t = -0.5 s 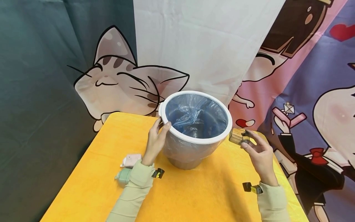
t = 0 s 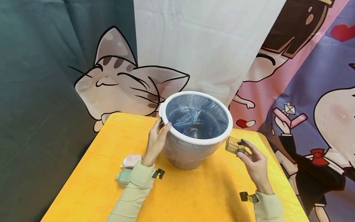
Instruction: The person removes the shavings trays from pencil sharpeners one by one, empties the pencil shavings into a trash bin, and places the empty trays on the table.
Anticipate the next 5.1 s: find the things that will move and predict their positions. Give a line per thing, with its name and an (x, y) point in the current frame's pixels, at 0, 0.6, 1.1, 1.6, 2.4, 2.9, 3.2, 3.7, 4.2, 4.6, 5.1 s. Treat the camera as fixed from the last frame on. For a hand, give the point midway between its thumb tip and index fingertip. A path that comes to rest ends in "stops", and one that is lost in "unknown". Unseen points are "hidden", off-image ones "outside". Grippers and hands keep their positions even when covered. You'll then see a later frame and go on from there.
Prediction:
smoky transparent shavings tray with dark end: (235, 146) (228, 154) (221, 162) (215, 171) (206, 177) (199, 180) (195, 180) (184, 180) (171, 180) (163, 181) (155, 185)
left hand: (166, 120) (166, 120) (166, 120) (166, 120) (166, 120) (167, 120) (166, 120) (165, 126) (167, 140) (152, 152) (135, 162)
right hand: (241, 148) (234, 156) (228, 163) (220, 172) (211, 179) (204, 183) (199, 183) (188, 183) (175, 183) (166, 183) (158, 188)

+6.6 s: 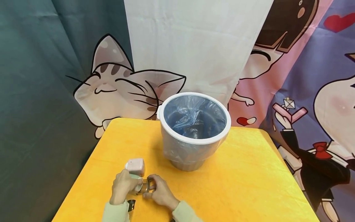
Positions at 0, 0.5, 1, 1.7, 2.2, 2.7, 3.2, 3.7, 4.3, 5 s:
pink pencil sharpener: (135, 166) (135, 166) (135, 166) (136, 166) (136, 165) (137, 164) (139, 162) (143, 161) stops
left hand: (134, 182) (135, 183) (136, 183) (135, 168) (135, 166) (137, 166) (138, 160) (142, 159) (142, 161) (141, 161)
right hand: (143, 189) (146, 189) (150, 189) (150, 182) (148, 178) (145, 176) (147, 169) (146, 165) (146, 168) (147, 170)

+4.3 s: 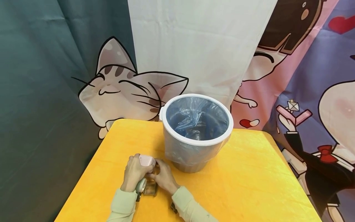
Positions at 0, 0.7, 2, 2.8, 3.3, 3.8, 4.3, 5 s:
clear shavings tray: (153, 169) (154, 170) (158, 171) (168, 177) (174, 179) (182, 181) (187, 182) (200, 180)
left hand: (145, 161) (143, 162) (140, 161) (141, 161) (142, 162) (138, 156) (145, 141) (156, 130)
right hand: (148, 168) (150, 171) (159, 171) (171, 177) (177, 179) (184, 181) (190, 182) (203, 180)

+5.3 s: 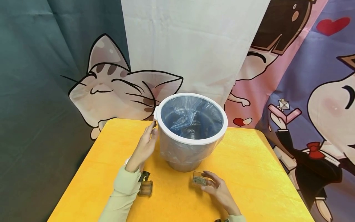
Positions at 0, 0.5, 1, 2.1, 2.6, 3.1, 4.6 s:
clear shavings tray: (200, 179) (202, 177) (207, 177) (216, 178) (220, 172) (223, 168) (232, 156)
left hand: (155, 125) (159, 119) (163, 120) stops
right hand: (203, 180) (204, 179) (209, 178) (219, 179) (225, 172) (228, 168) (238, 157)

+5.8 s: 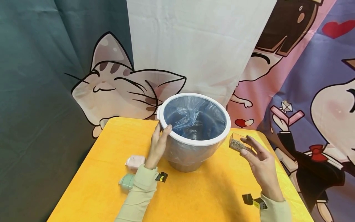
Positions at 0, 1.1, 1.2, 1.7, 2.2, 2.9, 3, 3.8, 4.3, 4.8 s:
clear shavings tray: (240, 144) (236, 128) (234, 128) (229, 121) (222, 117) (213, 117) (211, 117) (208, 120) (206, 122) (205, 122)
right hand: (246, 145) (244, 129) (242, 127) (235, 121) (227, 116) (216, 116) (214, 116) (207, 121) (204, 124) (202, 123)

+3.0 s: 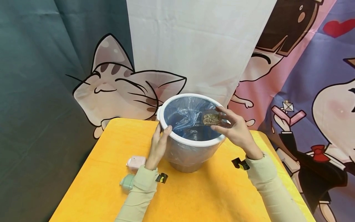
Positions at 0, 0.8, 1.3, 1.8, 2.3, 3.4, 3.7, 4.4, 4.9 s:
clear shavings tray: (211, 118) (208, 120) (206, 122) (205, 122) (205, 123) (207, 121) stops
right hand: (214, 117) (207, 121) (205, 124) (202, 124) (202, 126) (209, 125) (211, 124) (212, 124) (215, 121)

